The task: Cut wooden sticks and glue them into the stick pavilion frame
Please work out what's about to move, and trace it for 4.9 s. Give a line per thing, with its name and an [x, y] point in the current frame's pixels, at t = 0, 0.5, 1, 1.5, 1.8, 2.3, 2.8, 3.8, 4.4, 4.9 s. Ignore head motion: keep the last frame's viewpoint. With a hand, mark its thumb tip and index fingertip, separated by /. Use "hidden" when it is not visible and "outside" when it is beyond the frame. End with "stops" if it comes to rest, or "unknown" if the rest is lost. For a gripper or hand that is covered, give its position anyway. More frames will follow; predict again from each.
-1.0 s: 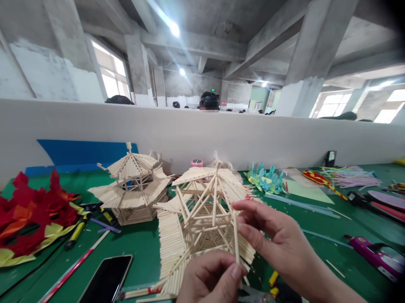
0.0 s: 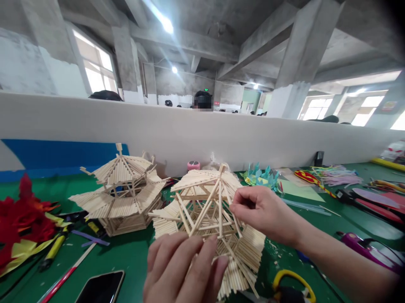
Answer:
short wooden stick: [234, 215] [226, 203] [227, 212] [223, 215] [223, 214] [222, 209] [220, 207] [220, 215] [219, 209] [220, 208]
right hand: [236, 211]/[243, 219] [231, 207]/[239, 215] [231, 207]/[239, 215] [230, 208]/[238, 217] stops

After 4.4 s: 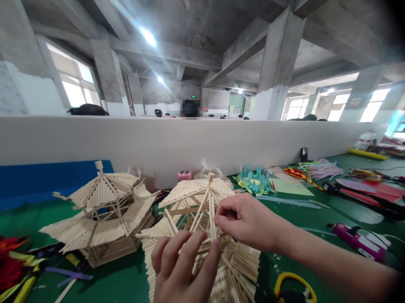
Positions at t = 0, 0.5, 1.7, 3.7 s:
short wooden stick: [214, 219] [214, 218] [214, 217] [212, 210]
left hand: [206, 252]/[217, 246] [208, 259]/[217, 249] [210, 253]/[216, 246] outside
right hand: [221, 220]/[225, 232] [221, 221]/[226, 229] [225, 203]/[213, 195] outside

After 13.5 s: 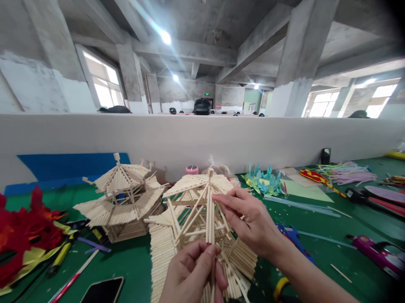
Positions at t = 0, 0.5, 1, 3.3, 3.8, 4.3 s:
long wooden stick: [213, 237] [214, 241] [214, 239] hidden hidden outside
shears with red and yellow handles: [279, 290] [279, 290] [279, 290] outside outside outside
right hand: [224, 207]/[210, 197] [224, 209]/[211, 197] [225, 210]/[211, 198] outside outside outside

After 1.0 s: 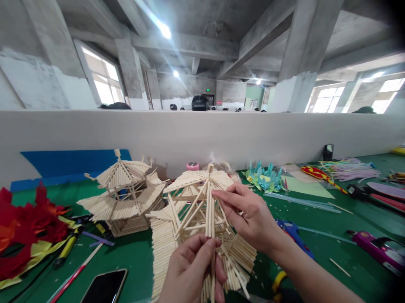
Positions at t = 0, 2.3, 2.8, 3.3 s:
long wooden stick: [213, 234] hidden hidden outside
shears with red and yellow handles: [277, 289] outside outside outside
right hand: [224, 205]/[210, 194] outside/[291, 302] outside outside

